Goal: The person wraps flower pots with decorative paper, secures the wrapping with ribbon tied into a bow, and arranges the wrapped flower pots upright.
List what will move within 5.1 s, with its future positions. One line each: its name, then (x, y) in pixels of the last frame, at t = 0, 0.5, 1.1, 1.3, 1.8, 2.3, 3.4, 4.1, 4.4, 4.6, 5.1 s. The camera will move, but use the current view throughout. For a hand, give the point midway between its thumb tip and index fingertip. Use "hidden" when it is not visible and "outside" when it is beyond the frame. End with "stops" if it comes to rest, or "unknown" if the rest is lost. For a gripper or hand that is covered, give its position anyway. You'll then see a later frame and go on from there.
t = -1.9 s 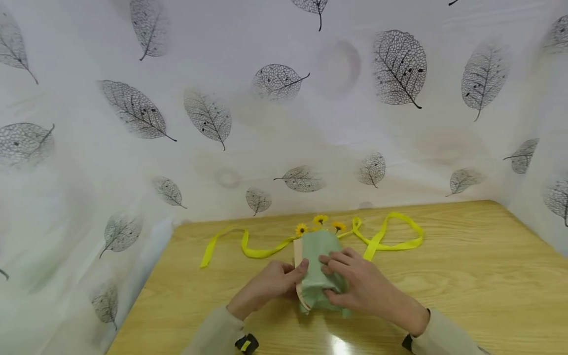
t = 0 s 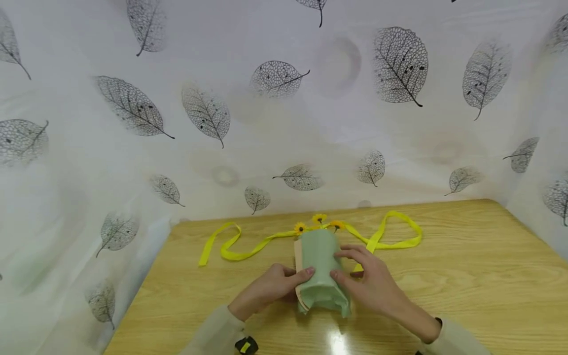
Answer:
sunflower pot wrapped in green paper: (319, 266) (322, 262) (315, 224) (316, 224) (319, 239) (322, 259) stops
long yellow ribbon: (286, 235) (286, 235) (286, 235) (286, 235) (378, 245) (361, 255) (357, 256) (372, 257) (372, 257) (372, 257) (295, 264)
left hand: (311, 277) (314, 270) (308, 233) (310, 232) (312, 251) (315, 273) (314, 273) (315, 270) (314, 267) (307, 264) (219, 250)
right hand: (330, 266) (338, 257) (332, 221) (330, 221) (331, 238) (338, 259) (486, 236) (324, 281) stops

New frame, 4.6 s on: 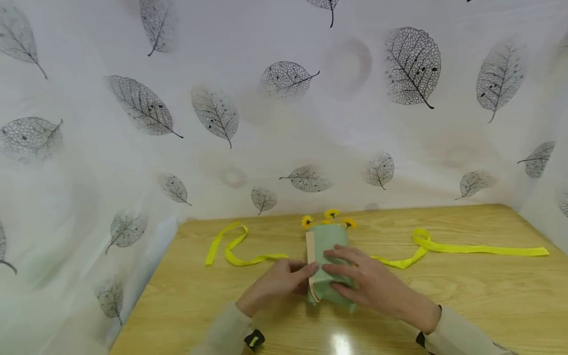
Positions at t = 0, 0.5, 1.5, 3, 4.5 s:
long yellow ribbon: (380, 259) (301, 266) hidden (300, 260) (299, 261)
left hand: (314, 266) (225, 250) unknown

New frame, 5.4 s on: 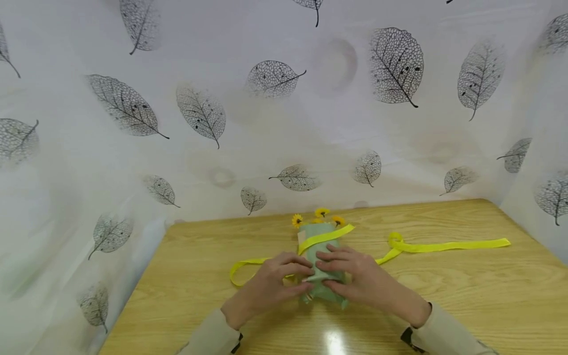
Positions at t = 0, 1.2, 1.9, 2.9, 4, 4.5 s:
long yellow ribbon: (262, 261) (315, 242) (325, 248) (325, 257) hidden hidden
left hand: (313, 284) (319, 278) stops
right hand: (320, 276) (345, 258) (385, 256) (466, 263) unknown

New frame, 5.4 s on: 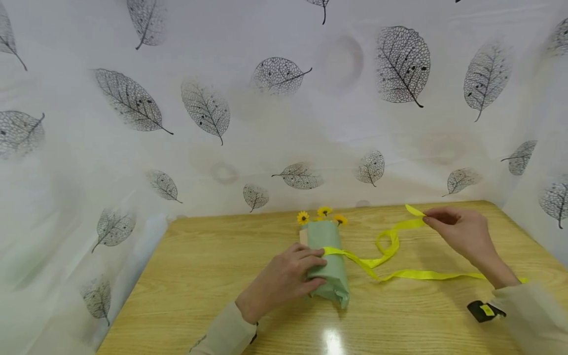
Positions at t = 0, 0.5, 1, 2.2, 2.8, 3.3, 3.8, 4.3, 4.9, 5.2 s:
long yellow ribbon: (333, 251) (333, 251) (332, 251) (323, 242) (322, 242) (323, 242) (322, 242) (319, 242) stops
left hand: (326, 275) (326, 275) (327, 275) (326, 275) (319, 275) (319, 276) (319, 276) (305, 242) (301, 252) (286, 261)
right hand: (424, 219) (375, 227) (323, 222) (330, 271) (325, 271) stops

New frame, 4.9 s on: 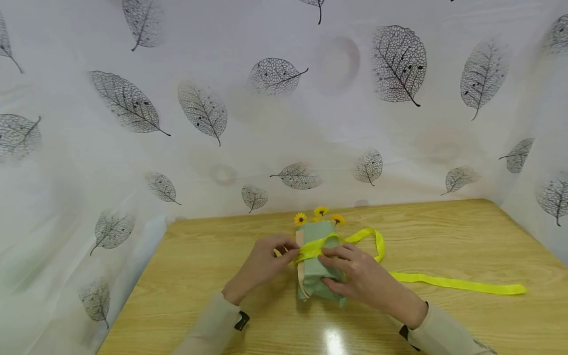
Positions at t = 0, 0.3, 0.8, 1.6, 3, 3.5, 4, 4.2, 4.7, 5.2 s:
left hand: (299, 253) (285, 262) (257, 267) (272, 255) (259, 258) (242, 256) (250, 246) (278, 247) (287, 254) (267, 261)

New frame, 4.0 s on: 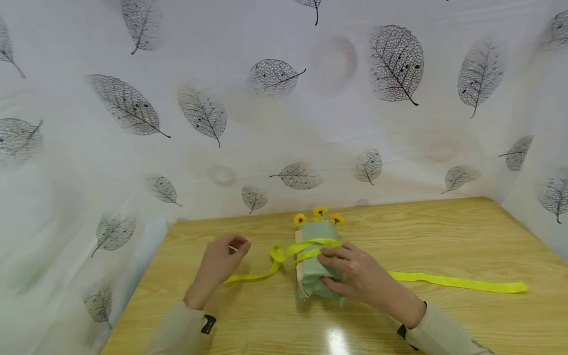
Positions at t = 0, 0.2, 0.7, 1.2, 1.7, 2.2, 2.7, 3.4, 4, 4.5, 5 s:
long yellow ribbon: (317, 242) (318, 242) (319, 244) (319, 245) (318, 247) (316, 250) (315, 249) (316, 250) (323, 252) stops
left hand: (250, 246) (278, 247) (286, 254) (267, 261) (257, 269) (246, 269) (241, 271) (259, 266) (315, 256) stops
right hand: (320, 272) (320, 272) (320, 272) (320, 272) (323, 273) (323, 272) (325, 273) (323, 274) (323, 273) (331, 256) (330, 251)

